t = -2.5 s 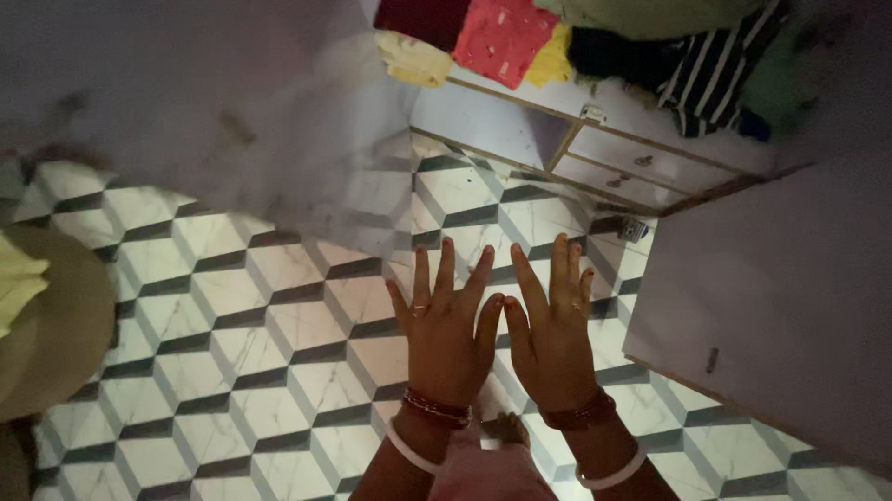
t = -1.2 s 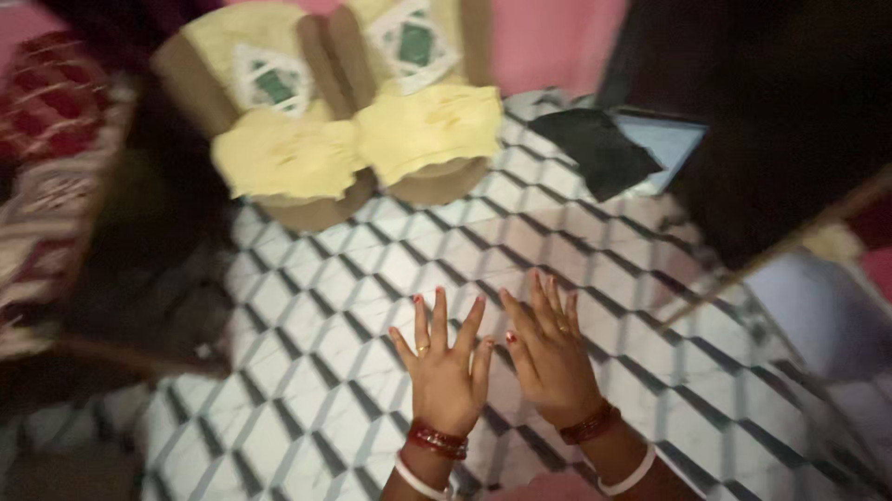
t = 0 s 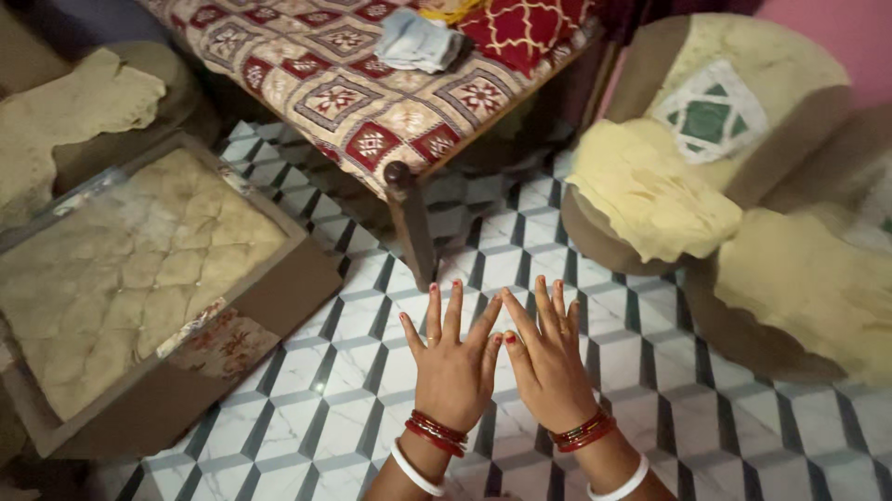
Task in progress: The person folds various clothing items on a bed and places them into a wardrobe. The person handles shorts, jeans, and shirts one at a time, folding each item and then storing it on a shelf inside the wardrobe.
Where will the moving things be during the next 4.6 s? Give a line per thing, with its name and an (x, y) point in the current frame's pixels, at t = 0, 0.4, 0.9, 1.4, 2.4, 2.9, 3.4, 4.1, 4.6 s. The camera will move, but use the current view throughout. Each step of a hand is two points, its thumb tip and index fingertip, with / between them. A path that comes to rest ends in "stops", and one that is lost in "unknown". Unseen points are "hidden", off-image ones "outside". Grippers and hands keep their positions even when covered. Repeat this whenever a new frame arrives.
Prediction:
light blue denim shorts: (417, 40) (417, 40) (417, 40) (417, 40) (417, 40) (417, 40) (416, 40) (421, 59) (419, 47)
left hand: (498, 336)/(499, 293) (405, 229)/(406, 195) (350, 145)/(352, 117) (342, 69)/(341, 48) (381, 52)/(393, 39) (417, 69)/(428, 47) (420, 42)/(427, 20) (421, 49)/(427, 32) (422, 47)/(432, 32)
right hand: (511, 335)/(506, 292) (413, 227)/(412, 192) (355, 140)/(356, 114) (352, 62)/(349, 45) (391, 47)/(401, 34) (451, 100)/(463, 109) (431, 55)/(435, 62) (448, 95)/(452, 94) (441, 76)/(448, 71)

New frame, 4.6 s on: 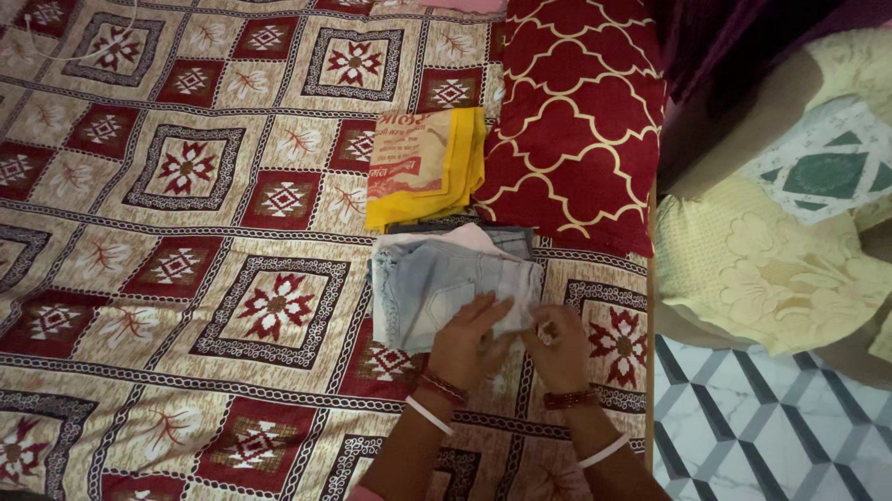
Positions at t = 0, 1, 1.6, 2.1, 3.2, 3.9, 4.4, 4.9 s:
light blue denim shorts: (456, 294) (492, 381) (574, 487) outside outside hidden hidden hidden
left hand: (509, 337)/(509, 298) (383, 373)/(413, 356) (475, 448)/(497, 433) outside outside unknown
right hand: (528, 331)/(533, 316) (566, 387)/(555, 381) outside outside unknown

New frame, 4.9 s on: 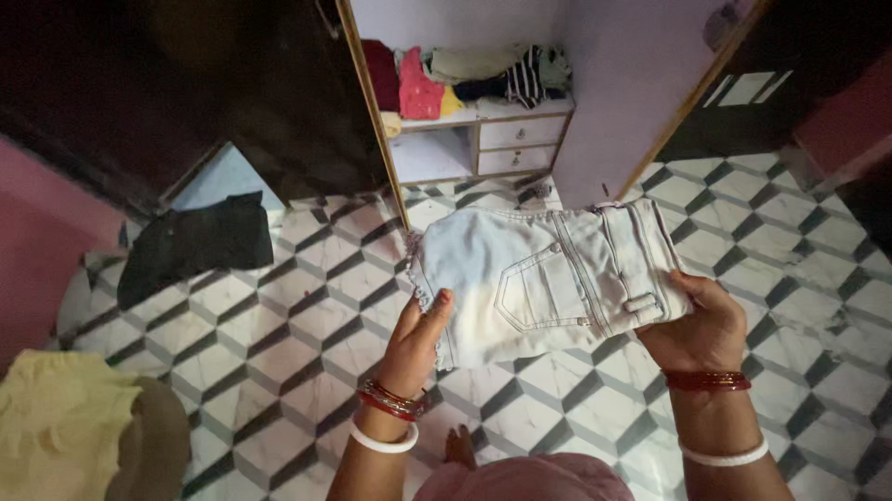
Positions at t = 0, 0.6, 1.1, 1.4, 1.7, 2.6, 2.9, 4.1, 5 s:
light blue denim shorts: (546, 281) (556, 141) (585, 77) (568, 52) (546, 48) (551, 53) (542, 74) hidden (544, 7)
left hand: (441, 297)/(454, 277) (481, 155)/(484, 148) (524, 100)/(521, 104) (512, 90)/(510, 105) (500, 89)/(491, 99) (522, 74)/(508, 51) (533, 82)/(524, 72) (499, 114)/(483, 101) (522, 147)/(503, 127)
right hand: (684, 272)/(641, 252) (659, 160)/(646, 155) (664, 94)/(661, 91) (649, 72)/(644, 77) (618, 84)/(614, 85) (557, 78)/(559, 72) (552, 91)/(555, 84) (502, 112)/(502, 101) (537, 138)/(528, 118)

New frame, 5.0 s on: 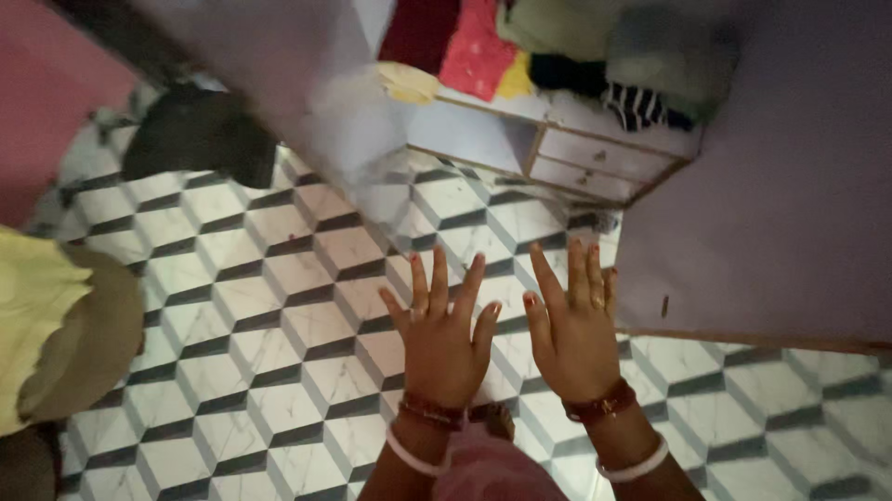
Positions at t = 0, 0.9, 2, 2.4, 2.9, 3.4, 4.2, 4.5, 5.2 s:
left hand: (497, 305)/(481, 258) outside outside outside outside unknown
right hand: (532, 298)/(539, 250) outside outside outside outside unknown

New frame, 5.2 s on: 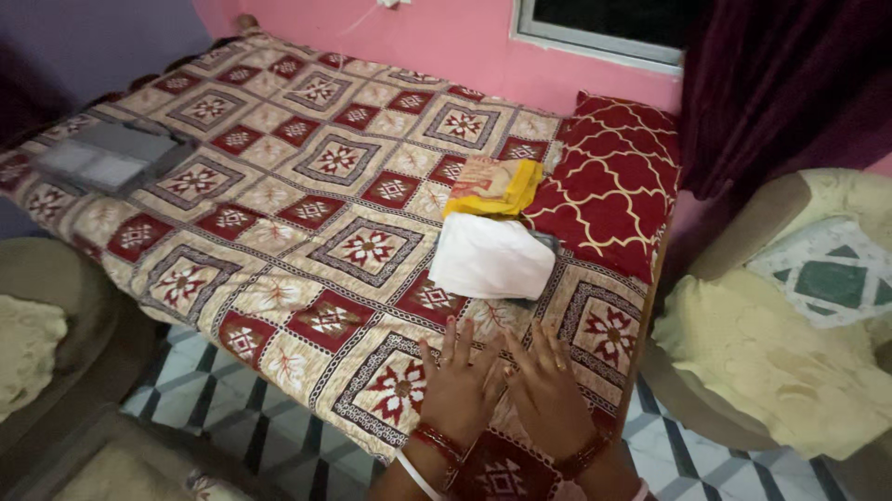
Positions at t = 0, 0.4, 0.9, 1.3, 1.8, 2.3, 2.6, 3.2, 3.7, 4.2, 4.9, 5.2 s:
folded pale pink garment: (489, 257) (489, 257) (489, 257) (489, 257) (490, 259) (464, 244) (454, 265) (477, 306) (524, 346) (643, 466) outside outside
left hand: (501, 368)/(498, 332) (484, 331)/(487, 295) (487, 295)/(493, 271) (486, 287)/(488, 263) (473, 292)/(472, 272) (429, 260)/(439, 258) (425, 273)/(445, 277) (427, 284)/(439, 291) (460, 302)/(480, 308) (554, 390)/(565, 390) (695, 488)/(708, 491) outside
right hand: (515, 378)/(512, 334) (495, 331)/(498, 295) (495, 309)/(501, 290) (526, 296)/(551, 281) (532, 280)/(537, 282) (493, 241)/(476, 239) (502, 249)/(492, 239) (546, 333)/(559, 314) (611, 392)/(609, 375) outside outside outside

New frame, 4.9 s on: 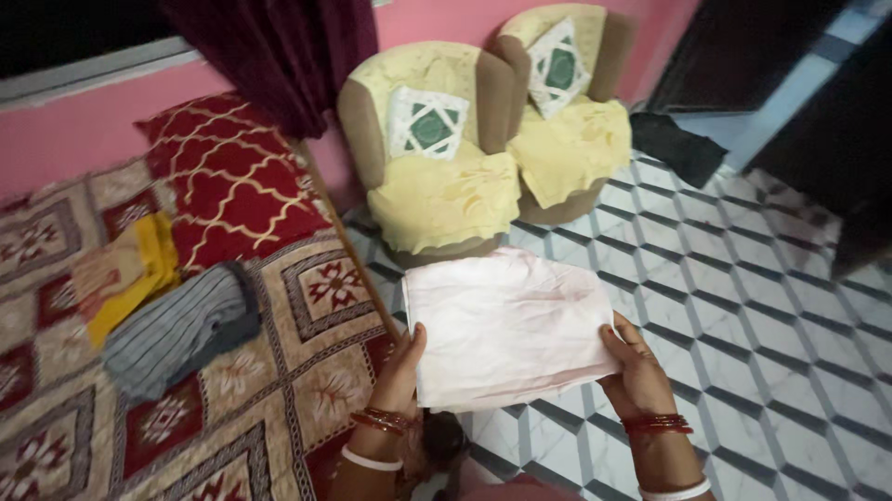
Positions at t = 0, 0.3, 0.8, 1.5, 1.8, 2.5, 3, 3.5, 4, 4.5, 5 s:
folded pale pink garment: (509, 330) (541, 329) (635, 343) outside outside outside outside outside outside outside outside
left hand: (419, 328)/(437, 318) (455, 311)/(475, 304) (542, 305)/(558, 301) (773, 331)/(769, 333) (825, 319)/(818, 327) outside outside outside outside outside outside
right hand: (606, 329)/(596, 310) (644, 346)/(636, 326) (740, 384)/(733, 361) outside outside outside outside outside outside outside outside

